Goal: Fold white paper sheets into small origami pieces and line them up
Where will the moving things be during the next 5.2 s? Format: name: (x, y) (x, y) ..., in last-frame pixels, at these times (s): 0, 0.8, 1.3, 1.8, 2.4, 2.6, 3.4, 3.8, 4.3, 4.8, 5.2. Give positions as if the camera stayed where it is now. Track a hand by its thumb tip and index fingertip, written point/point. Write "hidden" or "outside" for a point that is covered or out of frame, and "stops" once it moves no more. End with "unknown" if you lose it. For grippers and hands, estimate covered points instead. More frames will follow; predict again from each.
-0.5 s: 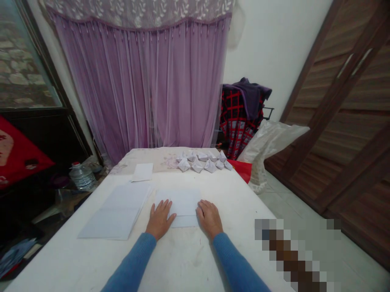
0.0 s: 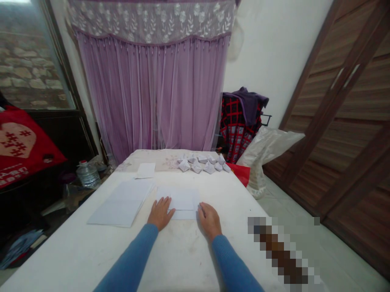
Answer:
folded white paper sheet: (184, 200) (184, 199) (182, 198) (182, 200) (182, 201) (182, 201) (183, 202) (184, 203) (184, 203) (181, 190) (183, 193)
left hand: (172, 209)/(170, 199) (172, 209)/(167, 200) (172, 208)/(168, 201) (171, 198)/(168, 200) (170, 199)/(170, 200) (170, 200)/(170, 201) (173, 205)/(171, 197) (173, 207)/(173, 199) (172, 204)/(176, 195) (174, 199)/(174, 189) (175, 206)/(179, 199)
right hand: (200, 209)/(198, 204) (200, 215)/(197, 210) (201, 218)/(197, 212) (200, 200)/(197, 196) (198, 199)/(194, 197) (197, 199)/(194, 197) (193, 202)/(192, 196) (192, 205)/(191, 197) (192, 204)/(191, 194) (192, 189)/(187, 189) (203, 200)/(197, 198)

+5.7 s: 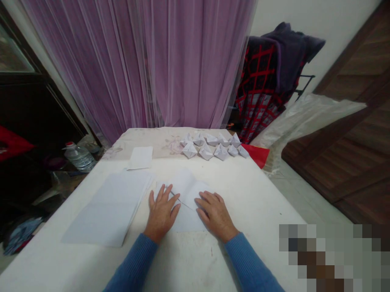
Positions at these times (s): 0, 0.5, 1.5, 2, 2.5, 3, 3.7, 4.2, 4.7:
folded white paper sheet: (188, 191) (190, 191) (190, 196) (188, 201) (187, 201) (189, 199) (193, 191) (192, 191) (191, 202)
left hand: (177, 204)/(180, 196) (174, 189)/(175, 183) (186, 200)/(192, 195) (176, 203)/(177, 190) (170, 213)/(173, 197) (169, 197)/(173, 191) (182, 186)/(177, 172) (179, 184)/(175, 167) (173, 195)/(178, 185)
right hand: (199, 210)/(194, 202) (201, 207)/(194, 202) (186, 234)/(182, 217) (201, 217)/(197, 205) (208, 217)/(205, 203) (201, 222)/(197, 212) (206, 204)/(204, 187) (212, 173)/(210, 177) (209, 191)/(207, 192)

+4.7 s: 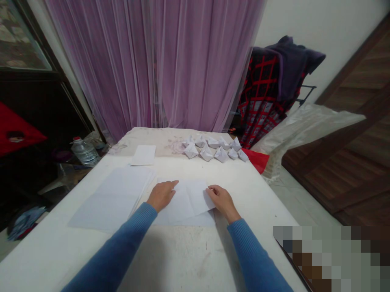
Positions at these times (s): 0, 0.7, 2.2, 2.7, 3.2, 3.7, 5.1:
left hand: (173, 191)/(178, 182) (191, 211)/(189, 196) (168, 199)/(172, 184) (190, 228)/(190, 209) (182, 218)/(185, 214) stops
right hand: (207, 189)/(206, 191) (201, 188)/(198, 181) (203, 196)/(203, 202) (199, 200)/(197, 202) (192, 206)/(196, 204) (195, 205)/(196, 204) (208, 202)/(201, 200)

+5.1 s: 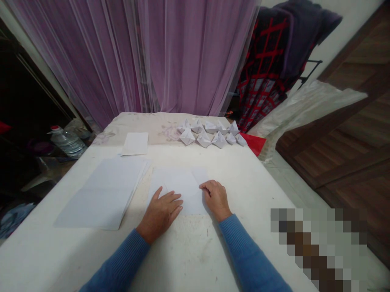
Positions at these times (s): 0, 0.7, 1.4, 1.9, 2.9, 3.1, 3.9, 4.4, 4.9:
left hand: (180, 206)/(183, 204) (187, 210)/(191, 199) (178, 214)/(181, 206) (173, 214)/(177, 209) (174, 213)/(176, 209) (174, 213)/(176, 209) (173, 211)/(176, 208) (175, 210)/(176, 208) (198, 212)/(194, 193)
right hand: (207, 189)/(200, 188) (199, 200)/(196, 190) (200, 200)/(196, 190) (196, 203)/(192, 192) (202, 197)/(199, 192) (203, 197)/(201, 191) (192, 205)/(189, 196) (200, 198)/(198, 190) (201, 198)/(198, 190)

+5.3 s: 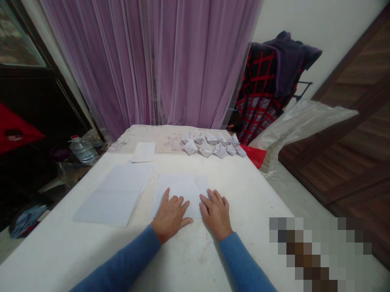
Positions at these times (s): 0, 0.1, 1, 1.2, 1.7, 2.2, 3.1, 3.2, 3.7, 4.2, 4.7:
folded white paper sheet: (186, 195) (186, 195) (184, 195) (184, 195) (185, 196) (186, 196) (188, 189) (191, 191) (189, 196) (193, 201) (195, 201)
left hand: (193, 220)/(190, 203) (191, 220)/(189, 204) (180, 220)/(180, 210) (180, 221)/(181, 210) (173, 192)/(172, 186) (177, 193)/(173, 189) (178, 187)/(176, 190) (183, 191)/(181, 194) (198, 214)/(197, 210) (182, 210)/(182, 196) (179, 196)/(179, 186)
right hand: (203, 204)/(200, 196) (203, 204)/(200, 196) (198, 206)/(196, 196) (192, 211)/(188, 203) (204, 202)/(203, 195) (203, 203)/(202, 194) (204, 202)/(205, 189) (205, 201)/(209, 185) (211, 202)/(206, 190) (218, 200)/(210, 196) (214, 198)/(213, 189)

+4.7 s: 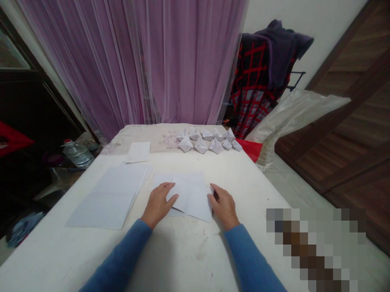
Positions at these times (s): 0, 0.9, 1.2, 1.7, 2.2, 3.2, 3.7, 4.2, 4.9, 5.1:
left hand: (175, 195)/(175, 184) (176, 196)/(177, 184) (188, 200)/(191, 189) (193, 198)/(193, 188) (191, 201)/(191, 189) (185, 196)/(189, 187) stops
right hand: (210, 194)/(209, 185) (205, 181)/(206, 173) (205, 183)/(205, 173) (203, 182)/(203, 180) (204, 188)/(199, 186) (196, 197)/(191, 195) stops

